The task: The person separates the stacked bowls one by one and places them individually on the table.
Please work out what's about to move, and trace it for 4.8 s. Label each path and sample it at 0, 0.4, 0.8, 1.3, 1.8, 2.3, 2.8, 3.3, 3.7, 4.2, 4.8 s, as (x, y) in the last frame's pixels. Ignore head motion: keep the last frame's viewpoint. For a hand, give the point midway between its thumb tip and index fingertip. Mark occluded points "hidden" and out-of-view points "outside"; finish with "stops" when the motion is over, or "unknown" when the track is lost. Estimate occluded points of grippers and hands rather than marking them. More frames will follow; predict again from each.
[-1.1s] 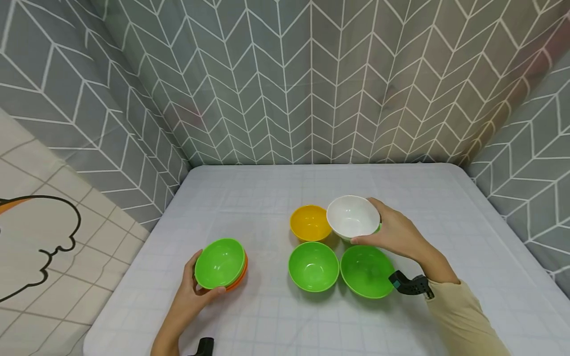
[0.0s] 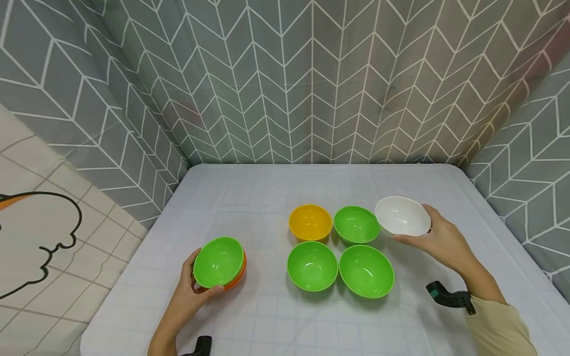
right hand: (409, 223) (413, 228) (414, 231) (411, 233) (416, 233) (419, 230) (388, 209) (323, 213) (266, 228) (226, 253) (220, 262)

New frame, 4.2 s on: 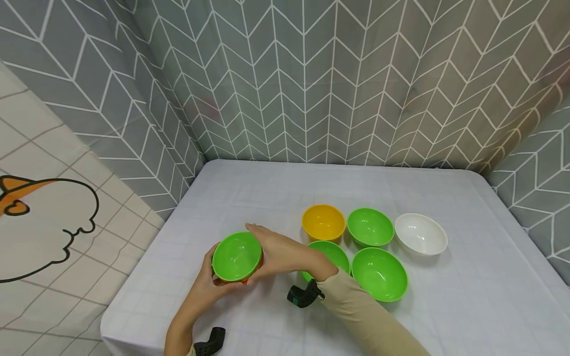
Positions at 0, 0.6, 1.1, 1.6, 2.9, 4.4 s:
green bowl: (237, 257) (234, 256) (235, 256) (236, 257) (249, 246) (347, 247)
right hand: (241, 255) (236, 263) (237, 264) (239, 263) (251, 250) (354, 250)

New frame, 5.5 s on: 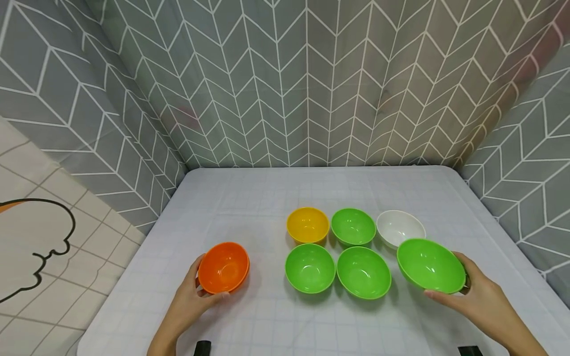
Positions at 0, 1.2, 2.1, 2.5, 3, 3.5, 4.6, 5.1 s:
green bowl: (431, 266) (421, 277) stops
right hand: (441, 274) (432, 283) (427, 244) (339, 245) (242, 255) (226, 272) (229, 274) (231, 279)

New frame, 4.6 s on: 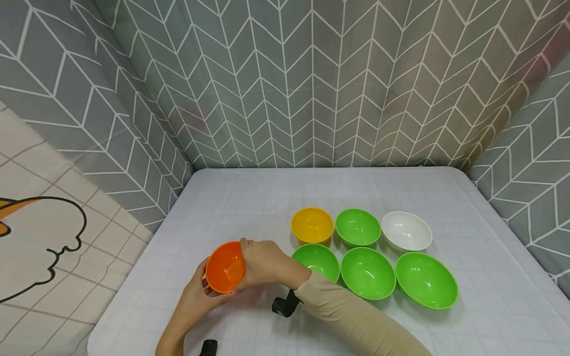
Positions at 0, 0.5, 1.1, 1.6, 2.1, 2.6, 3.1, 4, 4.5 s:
orange bowl: (227, 267) (228, 267) (234, 252) (272, 237) (325, 227) (381, 221) (439, 231) (465, 248) (465, 253)
right hand: (233, 272) (235, 277) (240, 260) (274, 245) (326, 234) (386, 226) (447, 238) (480, 256) (479, 260)

